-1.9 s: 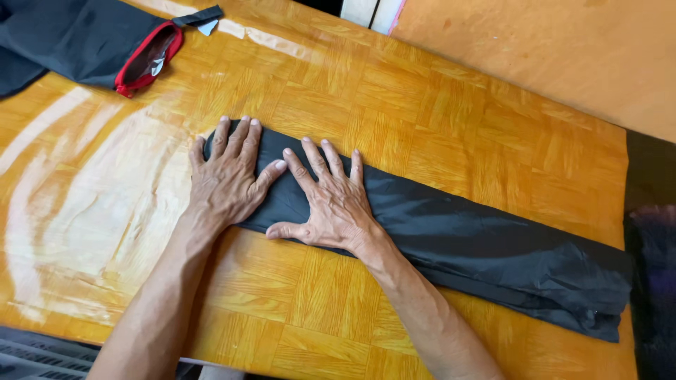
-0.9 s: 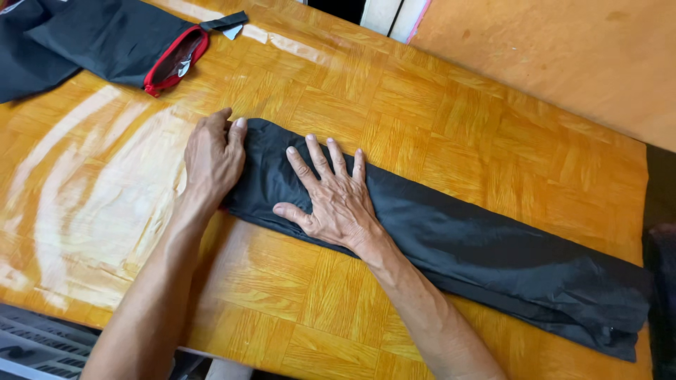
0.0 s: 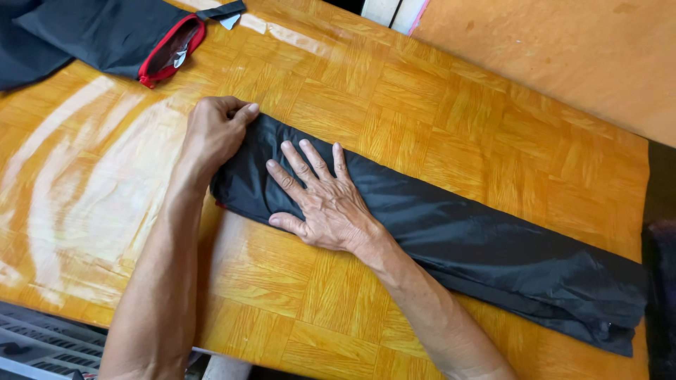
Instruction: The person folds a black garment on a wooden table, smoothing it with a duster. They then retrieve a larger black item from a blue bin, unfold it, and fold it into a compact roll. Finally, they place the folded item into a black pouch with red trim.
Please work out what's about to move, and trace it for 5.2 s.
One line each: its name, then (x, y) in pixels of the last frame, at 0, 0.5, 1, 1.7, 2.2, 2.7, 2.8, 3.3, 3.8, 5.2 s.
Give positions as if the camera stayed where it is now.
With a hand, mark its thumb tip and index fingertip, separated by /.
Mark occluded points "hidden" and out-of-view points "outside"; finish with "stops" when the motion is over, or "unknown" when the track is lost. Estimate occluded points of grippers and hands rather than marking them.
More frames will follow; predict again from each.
left hand: (257, 106)/(256, 107) (252, 106)/(247, 96) (230, 132)/(223, 138) (232, 169)/(214, 174) (220, 168)/(206, 173) (324, 155)/(321, 130) (323, 152)/(312, 124) (332, 199)/(311, 127) (335, 194)/(289, 121) (358, 204)/(333, 139)
right hand: (271, 223)/(268, 162) (272, 221)/(268, 163) (271, 220)/(268, 163) (271, 220)/(266, 163) (271, 220)/(267, 163) (268, 224)/(273, 174) (266, 225)/(273, 175) (273, 228)/(302, 145) (323, 241)/(366, 163) (399, 258)/(445, 193)

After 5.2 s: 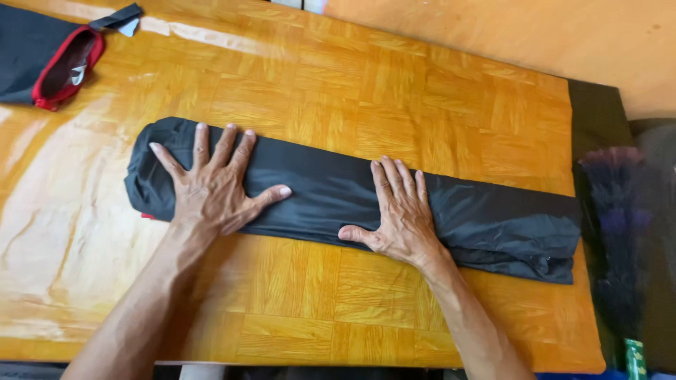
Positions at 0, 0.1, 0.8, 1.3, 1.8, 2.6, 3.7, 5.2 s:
left hand: (286, 189)/(251, 129) (259, 180)/(222, 125) (210, 158)/(201, 125) (227, 158)/(199, 120) (240, 165)/(201, 117) (355, 214)/(338, 148) (435, 235)/(438, 178) (493, 247)/(502, 201)
right hand: (341, 234)/(375, 162) (342, 233)/(374, 162) (204, 224)/(218, 131) (211, 224)/(226, 136) (302, 240)/(327, 153) (389, 238)/(427, 167) (509, 215)/(538, 188) (537, 206)/(565, 195)

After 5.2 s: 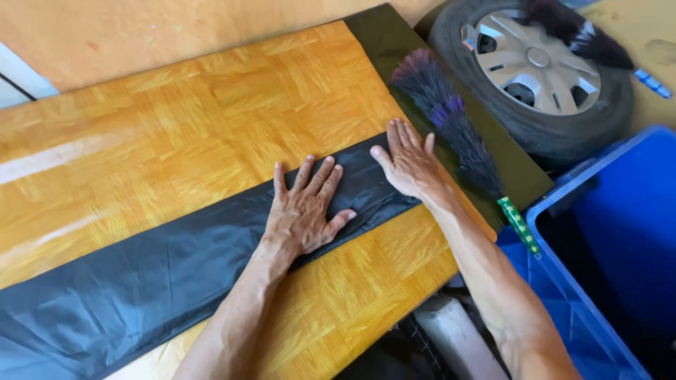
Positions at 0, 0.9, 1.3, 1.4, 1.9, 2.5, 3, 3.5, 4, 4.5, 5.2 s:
long black folded garment: (201, 259) (200, 265) (199, 262) (200, 263) (199, 258) (191, 267) (193, 264) (192, 264) (195, 262) (198, 265) (178, 276)
left hand: (353, 211)/(339, 165) (358, 219)/(340, 166) (355, 219)/(340, 167) (357, 219)/(340, 165) (355, 219)/(339, 166) (326, 211)/(297, 172) (316, 220)/(289, 176) (324, 222)/(289, 178) (323, 223)/(288, 176) (327, 223)/(289, 178) (282, 230)/(239, 193)
right hand: (371, 148)/(391, 122) (374, 151)/(391, 115) (329, 171)/(351, 134) (334, 156)/(364, 127) (329, 162)/(353, 118) (324, 175)/(323, 142) (288, 204)/(286, 164) (354, 144)/(374, 123) (315, 206)/(316, 149) (385, 157)/(396, 106) (283, 199)/(284, 165)

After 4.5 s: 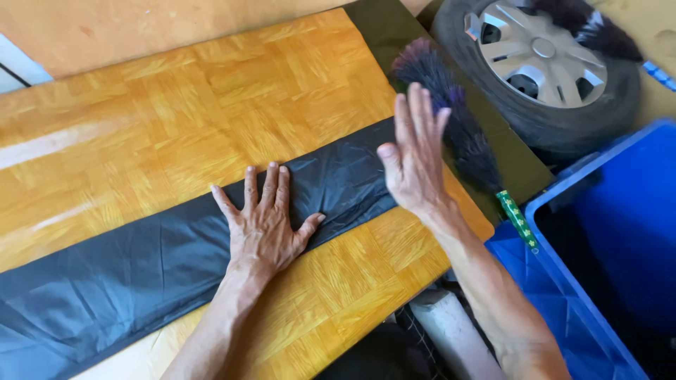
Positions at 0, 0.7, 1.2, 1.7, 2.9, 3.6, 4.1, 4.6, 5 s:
long black folded garment: (190, 255) (170, 266) (187, 262) (190, 257) (210, 251) (193, 255) (184, 261) (175, 266) (194, 261)
left hand: (321, 217)/(284, 171) (275, 223)/(233, 185) (228, 247)/(191, 204) (167, 264)/(131, 229) (68, 296)/(2, 280) (72, 300)/outside (212, 265)/(163, 214) (247, 259)/(211, 208) (268, 233)/(223, 213)
right hand: (379, 150)/(391, 99) (277, 192)/(280, 158) (227, 243)/(243, 179) (192, 248)/(189, 199) (149, 348)/(103, 253) (194, 304)/(167, 215) (229, 277)/(211, 197) (298, 207)/(305, 145) (335, 176)/(351, 127)

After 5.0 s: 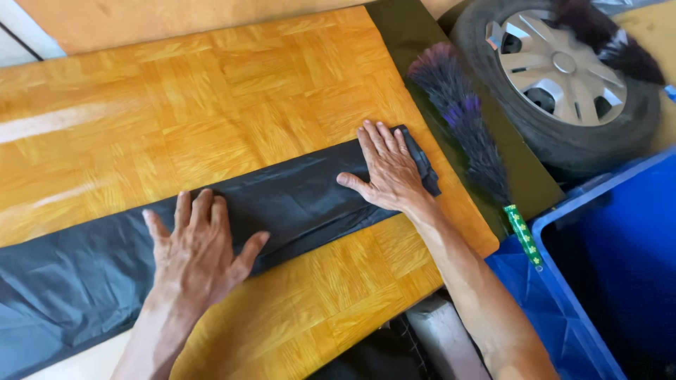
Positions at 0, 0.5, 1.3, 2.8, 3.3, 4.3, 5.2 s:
long black folded garment: (190, 251) (203, 239) (205, 232) (142, 259) (137, 263) (127, 263) (116, 267)
left hand: (267, 229)/(223, 204) (342, 211)/(338, 166) (340, 213)/(340, 168) (299, 173)/(286, 145) (282, 165)/(271, 140) (277, 182)/(269, 162) (259, 168)/(259, 157)
right hand: (341, 176)/(361, 127) (356, 154)/(379, 124) (446, 204)/(418, 194) (344, 222)/(313, 187) (294, 204)/(310, 161) (321, 144)/(318, 138) (266, 196)/(285, 155)

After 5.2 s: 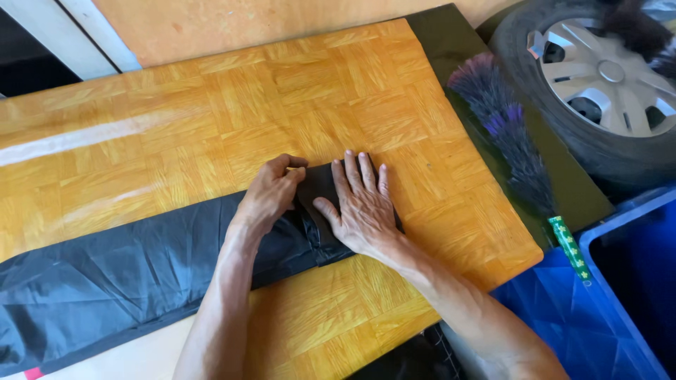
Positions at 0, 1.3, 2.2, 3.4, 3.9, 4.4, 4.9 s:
long black folded garment: (185, 262) (221, 244) (242, 229) (243, 227) (238, 229) (237, 229) (233, 237)
left hand: (309, 175)/(309, 165) (306, 201)/(306, 180) outside outside outside outside outside
right hand: (316, 202)/(333, 163) (308, 221)/(324, 174) (304, 213)/(328, 169) (309, 217)/(326, 170) (305, 219)/(322, 172) stops

